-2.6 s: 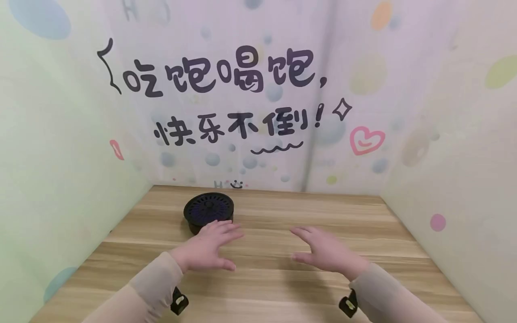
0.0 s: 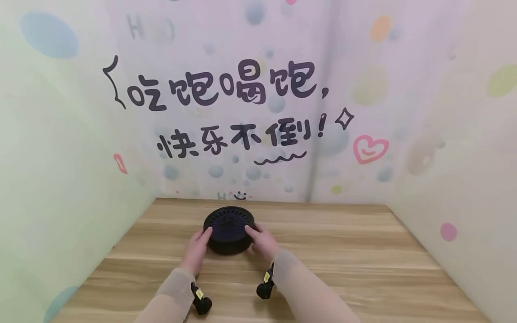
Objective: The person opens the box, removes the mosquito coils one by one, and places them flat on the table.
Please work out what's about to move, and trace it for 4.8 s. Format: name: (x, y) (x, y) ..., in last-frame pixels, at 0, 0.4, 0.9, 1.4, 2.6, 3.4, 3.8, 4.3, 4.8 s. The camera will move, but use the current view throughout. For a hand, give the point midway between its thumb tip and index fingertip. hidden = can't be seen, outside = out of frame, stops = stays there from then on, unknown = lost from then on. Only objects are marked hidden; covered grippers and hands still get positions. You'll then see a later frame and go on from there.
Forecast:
round black box: (229, 233) (249, 236) (270, 241) (279, 244) stops
black slotted lid: (229, 223) (248, 226) (269, 231) (278, 233) (280, 237) (281, 237) (281, 237) (267, 228) (222, 228)
left hand: (208, 227) (229, 229) (250, 234) (260, 238) (270, 227) (278, 231) (277, 231) (261, 221) (218, 221)
right hand: (246, 224) (268, 227) (290, 234) (300, 239) (303, 243) stops

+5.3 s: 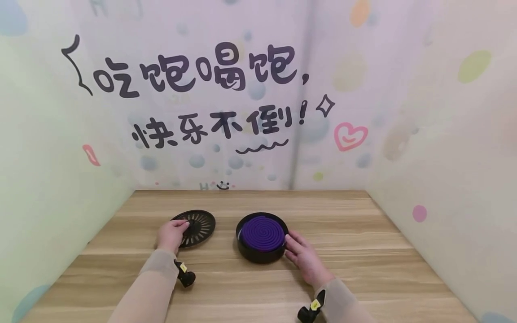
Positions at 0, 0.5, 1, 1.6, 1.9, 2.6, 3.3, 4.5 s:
left hand: (188, 222) (187, 225) (197, 212) (238, 229) (242, 234) (239, 235) stops

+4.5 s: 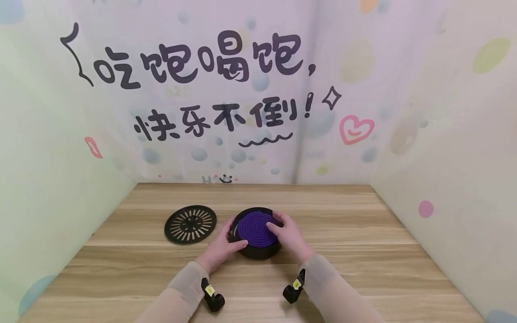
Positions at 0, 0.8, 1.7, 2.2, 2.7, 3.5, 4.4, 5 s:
purple mosquito coil: (258, 229) (257, 229) (256, 227) (256, 227) (257, 226) (258, 223) (283, 208) (291, 202)
right hand: (269, 218) (268, 215) (266, 216) (265, 217) (267, 217) (268, 214) (294, 202) (302, 199)

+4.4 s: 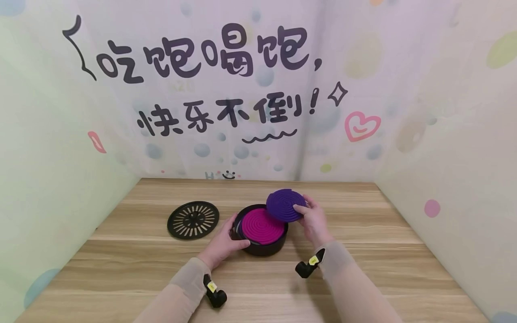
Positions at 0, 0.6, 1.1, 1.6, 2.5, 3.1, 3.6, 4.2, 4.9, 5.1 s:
purple mosquito coil: (286, 205) (294, 200) (296, 202) (297, 206) (296, 207) (293, 206) stops
right hand: (297, 200) (306, 197) (307, 199) (308, 204) (308, 206) (305, 205) (306, 206) (306, 203) (283, 205) (280, 207)

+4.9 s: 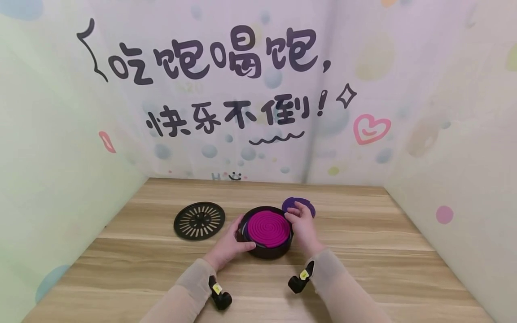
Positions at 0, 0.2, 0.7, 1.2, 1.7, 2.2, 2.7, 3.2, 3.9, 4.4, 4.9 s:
right hand: (290, 207) (286, 210) (283, 214) (281, 215) (280, 213) (279, 210) (279, 210) (277, 211) stops

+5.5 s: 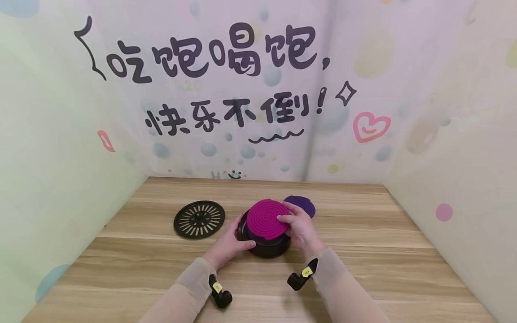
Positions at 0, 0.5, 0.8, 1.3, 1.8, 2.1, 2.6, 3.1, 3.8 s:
magenta mosquito coil: (269, 219) (277, 214) (283, 212) (297, 207) (314, 205) (323, 206) (333, 208) (336, 211) (335, 212)
right hand: (279, 209) (287, 205) (293, 203) (308, 201) (324, 201) (334, 203) (344, 208) (348, 212) (347, 213)

